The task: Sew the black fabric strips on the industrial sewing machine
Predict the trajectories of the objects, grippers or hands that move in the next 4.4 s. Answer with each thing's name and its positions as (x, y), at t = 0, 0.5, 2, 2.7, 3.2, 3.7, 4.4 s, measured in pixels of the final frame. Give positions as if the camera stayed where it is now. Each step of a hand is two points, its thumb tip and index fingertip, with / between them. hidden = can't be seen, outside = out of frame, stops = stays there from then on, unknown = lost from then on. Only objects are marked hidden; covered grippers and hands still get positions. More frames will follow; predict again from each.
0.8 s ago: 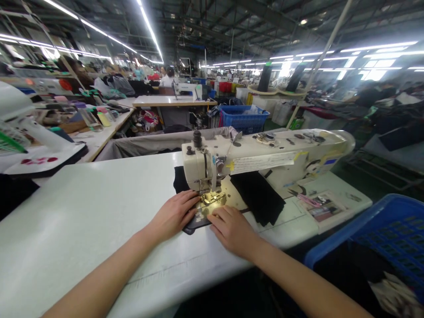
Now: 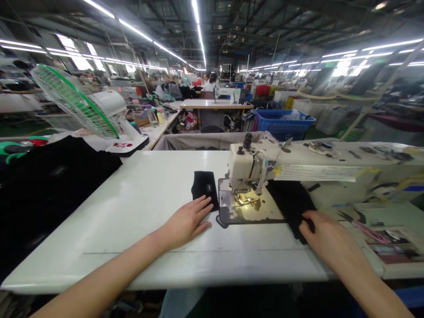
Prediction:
black fabric strip with label: (205, 189) (185, 181) stops
black fabric strip with label: (293, 206) (293, 203) (242, 260) (232, 242) (227, 241) (229, 234) (229, 234)
left hand: (211, 224)/(214, 207) (210, 209)/(210, 203) (234, 240)/(258, 229) (231, 203)/(229, 201) (233, 204)/(235, 201) (233, 208)/(238, 205) (235, 208)/(240, 204)
right hand: (306, 220)/(302, 217) (308, 234)/(297, 220) (259, 260)/(253, 227) (247, 268)/(250, 285) (238, 281)/(251, 293) (253, 266)/(243, 258) (254, 265)/(243, 257)

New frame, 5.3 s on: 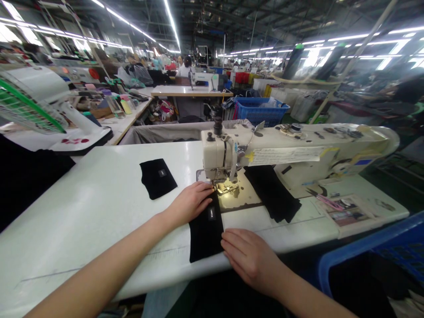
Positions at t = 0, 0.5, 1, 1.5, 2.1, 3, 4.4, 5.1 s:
black fabric strip with label: (206, 226) (206, 215) (205, 206) (203, 190) (198, 175) (196, 169) (190, 179) (170, 169)
left hand: (210, 198)/(216, 193) (211, 266)/(225, 252) (214, 255)/(223, 238) (213, 232)/(219, 218) (211, 208)/(216, 199) (210, 197)/(216, 190) (206, 206)/(210, 198) (167, 162)/(162, 165)
right hand: (230, 254)/(219, 246) (230, 260)/(221, 251) (227, 247)/(220, 240) (222, 224)/(217, 218) (219, 206)/(217, 201) (223, 219)/(220, 211) (229, 221)/(224, 215) (267, 198)/(269, 192)

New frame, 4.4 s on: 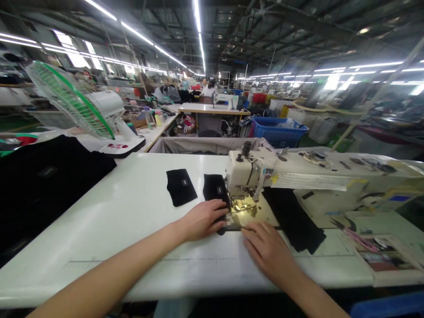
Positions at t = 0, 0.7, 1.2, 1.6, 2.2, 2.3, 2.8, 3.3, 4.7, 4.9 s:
black fabric strip with label: (215, 191) (195, 179) (183, 183) (179, 186) stops
black fabric strip with label: (295, 219) (295, 219) (313, 215) (335, 285) (236, 252) (233, 253) (233, 255) (229, 255) (234, 239) (234, 239)
left hand: (226, 219)/(229, 212) (193, 172)/(188, 174) (184, 181)/(182, 176) (284, 262)/(296, 245) (226, 210)/(224, 204) (226, 209)/(224, 205) (235, 211)/(234, 206) (231, 207)/(229, 210) (232, 214)/(238, 211) (232, 214)/(237, 210)
right hand: (249, 238)/(243, 231) (289, 220)/(290, 215) (315, 216)/(308, 217) (307, 265)/(294, 246) (242, 279)/(244, 287) (239, 280)/(243, 287) (232, 286)/(240, 308) (230, 289)/(236, 314) (250, 272)/(240, 263) (250, 273)/(240, 264)

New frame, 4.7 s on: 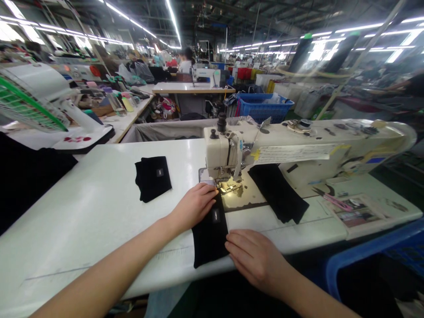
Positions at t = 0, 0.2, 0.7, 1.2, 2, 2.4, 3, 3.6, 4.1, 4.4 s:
black fabric strip with label: (210, 229) (210, 229) (210, 227) (209, 214) (207, 196) (206, 186) (200, 173) (199, 166) stops
left hand: (215, 199)/(221, 195) (215, 200)/(221, 195) (214, 203)/(220, 198) (218, 267)/(228, 255) (217, 239)/(226, 229) (216, 225)/(223, 218) (214, 206)/(219, 201) (213, 195)/(218, 190) stops
right hand: (234, 255)/(224, 247) (234, 255)/(224, 248) (234, 257)/(225, 248) (233, 260)/(225, 251) (227, 232)/(222, 224) (224, 220)/(221, 214) (222, 205)/(221, 200) (223, 205)/(222, 201) (224, 207)/(222, 202) (226, 212)/(222, 205)

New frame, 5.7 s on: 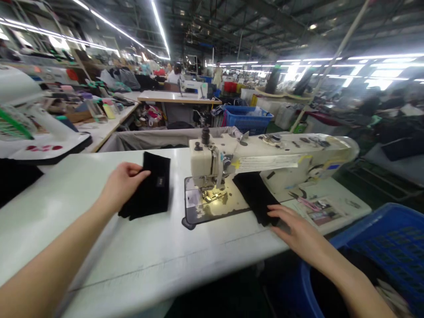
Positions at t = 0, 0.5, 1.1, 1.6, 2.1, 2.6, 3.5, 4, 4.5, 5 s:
black fabric strip with label: (256, 197) (256, 197) (242, 248) (226, 261) (195, 256) (197, 264) (212, 252) (225, 261) (229, 283) (229, 282)
pink-handled thread snips: (308, 204) (308, 204) (308, 204) (308, 204) (308, 204) (308, 204) (303, 195) (309, 200) (246, 259) (248, 261)
right hand: (275, 224)/(269, 218) (278, 219)/(270, 215) (269, 196)/(262, 193) (229, 226)/(223, 219) (208, 273)/(212, 278) (210, 274)/(216, 278) (307, 201)/(301, 199) (305, 205)/(303, 206) (239, 253)/(234, 255) (240, 249)/(235, 254)

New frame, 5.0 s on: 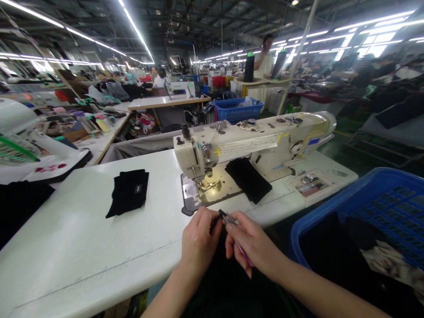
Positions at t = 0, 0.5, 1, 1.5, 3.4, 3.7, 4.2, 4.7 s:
black fabric strip with label: (220, 248) (221, 250) (222, 251) (222, 254) (236, 251) (221, 253) (222, 255) (225, 260)
pink-handled thread snips: (235, 231) (234, 231) (235, 232) (234, 225) (247, 210) (235, 226) (236, 226) (238, 229)
left hand: (217, 217)/(219, 221) (218, 218)/(219, 222) (220, 219)/(222, 222) (220, 217)/(221, 222) (220, 218)/(217, 217) (221, 225)/(220, 222) (221, 226)/(222, 225) (221, 228)/(225, 230)
right hand: (223, 220)/(224, 227) (224, 220)/(225, 228) (224, 219)/(226, 227) (225, 219)/(227, 226) (238, 212)/(235, 210) (231, 226)/(230, 231) (231, 226)/(232, 232) (235, 229)/(234, 234)

